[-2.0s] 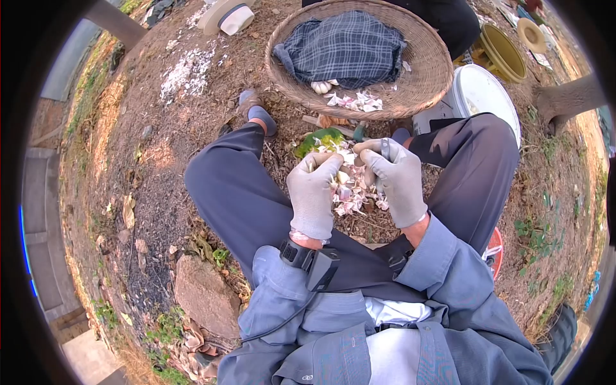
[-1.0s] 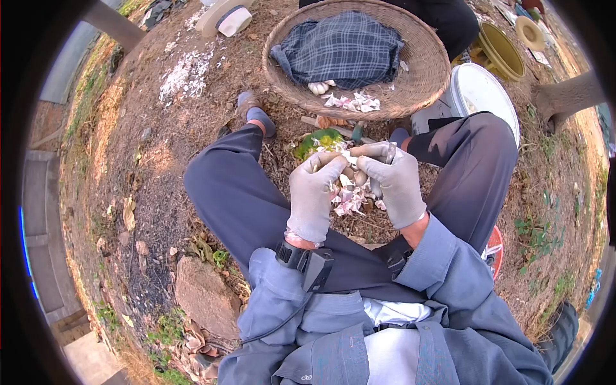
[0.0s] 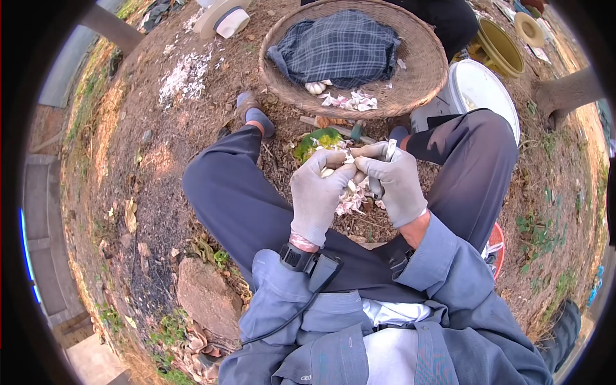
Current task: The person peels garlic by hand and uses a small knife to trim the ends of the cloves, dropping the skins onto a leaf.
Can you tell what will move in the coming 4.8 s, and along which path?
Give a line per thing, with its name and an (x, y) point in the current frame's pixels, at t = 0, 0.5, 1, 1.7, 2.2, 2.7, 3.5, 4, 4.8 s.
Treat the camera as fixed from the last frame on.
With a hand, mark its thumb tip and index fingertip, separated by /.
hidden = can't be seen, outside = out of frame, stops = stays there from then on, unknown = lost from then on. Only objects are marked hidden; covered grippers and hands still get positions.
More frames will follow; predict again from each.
small garlic clove: (350, 161) (347, 164) (345, 161) (347, 167) (345, 164) (343, 166) (346, 162) (356, 160) (362, 155)
left hand: (349, 166)/(345, 160) (345, 165)/(344, 164) (341, 163)/(339, 161) (341, 171)/(341, 170) (335, 164)/(335, 163) (330, 163)/(336, 162) (337, 164)/(334, 164) (326, 159)/(330, 164) (347, 169)/(345, 162)
right hand: (360, 162)/(357, 158) (357, 164)/(352, 161) (354, 162)/(350, 162) (355, 166)/(353, 166) (357, 158)/(352, 162) (350, 168)/(348, 165) (356, 161)/(348, 161) (366, 152)/(351, 157) (372, 150)/(359, 152)

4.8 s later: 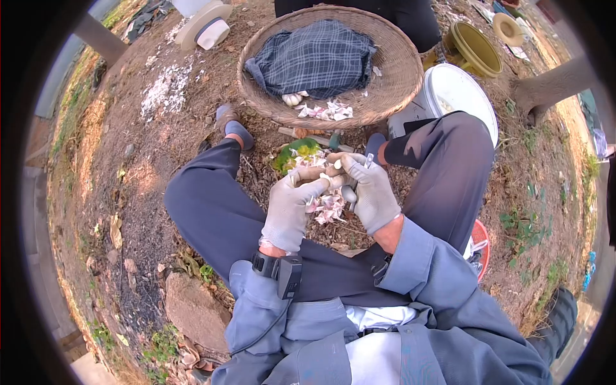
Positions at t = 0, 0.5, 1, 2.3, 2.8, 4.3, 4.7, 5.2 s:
small metal knife: (368, 164) (365, 165) (361, 166) (404, 141) (367, 158) (344, 151) (343, 153) (348, 151)
white garlic clove: hidden hidden hidden hidden (325, 172) (313, 164) (314, 166) (317, 160)
partial garlic bulb: hidden hidden hidden hidden (323, 200) (303, 201) (305, 202) (308, 199)
left hand: (324, 178)/(322, 171) (320, 181)/(326, 175) (324, 176)/(324, 172) (322, 171)/(322, 166) (317, 163)/(324, 162) (306, 164)/(313, 156) (306, 166)/(314, 157) (311, 163)/(314, 151)
right hand: (348, 159)/(335, 161) (345, 158)/(332, 162) (336, 165)/(327, 167) (420, 102)/(393, 96) (391, 116)/(350, 141) (347, 142)/(328, 145) (348, 143)/(327, 147) (350, 140)/(332, 144)

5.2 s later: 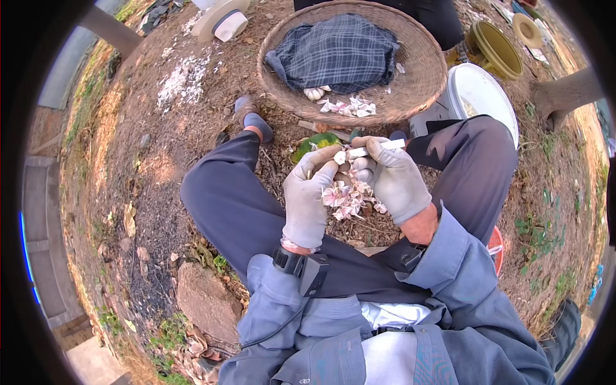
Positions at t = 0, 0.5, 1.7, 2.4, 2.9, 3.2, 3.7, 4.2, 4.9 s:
small metal knife: (372, 150) (372, 152) (375, 149) (373, 150) (372, 151) (374, 152) (381, 147) (385, 154) (369, 155)
white garlic clove: (340, 158) (335, 157) (331, 162) (341, 171) (342, 173) (345, 178) (351, 177) (343, 169) (339, 173)
partial garlic bulb: (329, 197) (330, 198) (319, 200) (322, 204) (322, 206) (323, 208) (327, 210) (323, 207) (318, 204)
left hand: (334, 161)/(337, 148) (337, 164)/(339, 154) (324, 162)/(330, 159) (334, 170)/(339, 163) (335, 171)/(341, 167) (339, 178)/(343, 174) (345, 179)/(345, 174) (337, 173)/(338, 167) (325, 168)/(329, 170)
right hand: (374, 139)/(356, 142) (373, 141)/(354, 145) (370, 142)/(356, 143) (372, 143)/(357, 148) (373, 142)/(357, 150) (374, 144)/(358, 153) (377, 142)/(364, 147) (375, 137)/(363, 149) (348, 167)/(341, 166)

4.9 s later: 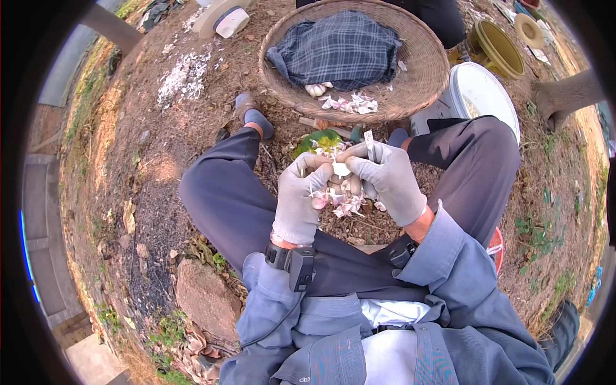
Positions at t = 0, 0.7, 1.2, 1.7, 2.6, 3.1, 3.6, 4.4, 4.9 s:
small metal knife: (371, 151) (371, 152) (369, 154) (370, 153) (419, 134) (351, 164) (368, 152) (361, 151) (362, 153)
partial garlic bulb: (319, 200) hidden hidden hidden (327, 186) (319, 180) (334, 159) (340, 165) (335, 165)
left hand: (326, 164)/(330, 166) (330, 166)/(326, 162) (337, 170)/(333, 160) (321, 161)/(322, 160) (325, 156)/(337, 158) (311, 150)/(322, 149) (318, 146)/(334, 144) (345, 178)/(337, 148) (341, 172)/(333, 150)
right hand: (349, 163)/(343, 163) (351, 161)/(345, 159) (349, 167)/(346, 158) (347, 167)/(344, 160) (408, 117)/(393, 112) (330, 174)/(334, 154) (343, 158)/(343, 152) (339, 164)/(347, 160) (343, 167)/(345, 159)

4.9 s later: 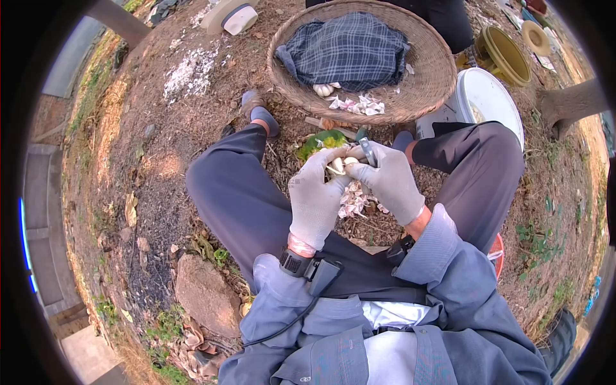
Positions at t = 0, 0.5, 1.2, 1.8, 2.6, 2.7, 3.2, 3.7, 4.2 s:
small metal knife: (369, 154) (371, 155) (378, 151) (380, 151) (382, 147) (382, 148) (388, 156) (384, 147) (381, 148)
partial garlic bulb: (342, 166) (336, 161) (332, 169) (333, 187) (327, 172) stops
left hand: (347, 173)/(340, 150) (336, 166)/(334, 148) (318, 166)/(333, 148) (331, 155)/(343, 150) (347, 166)/(344, 154) (348, 167)/(345, 156) (349, 169)/(347, 158) (349, 171)/(346, 161) (346, 168)/(343, 162)
right hand: (349, 168)/(352, 160) (349, 162)/(350, 152) (357, 161)/(341, 154) (355, 159)/(341, 155) (356, 157)/(356, 152) (356, 156)/(356, 151) (403, 117)/(366, 139) (397, 120)/(370, 137) (371, 142)/(367, 142)

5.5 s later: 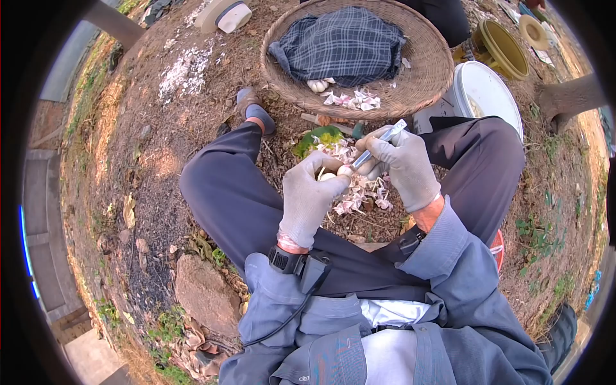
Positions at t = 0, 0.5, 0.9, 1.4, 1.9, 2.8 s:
partial garlic bulb: (327, 177) (329, 179) (325, 176) (331, 176) (319, 172) (314, 179)
plump pinkish garlic clove: (345, 172) (349, 175) (341, 170) (348, 170) (340, 162) (319, 149)
left hand: (344, 175)/(342, 169) (347, 180)/(345, 173) (340, 174)/(336, 170) (344, 174)/(339, 171) (339, 165)/(339, 156) (310, 153)/(319, 144)
right hand: (370, 139)/(364, 144) (376, 139)/(367, 147) (362, 146)/(359, 143) (353, 153)/(352, 153) (362, 145)/(357, 145) (370, 144)/(362, 140)

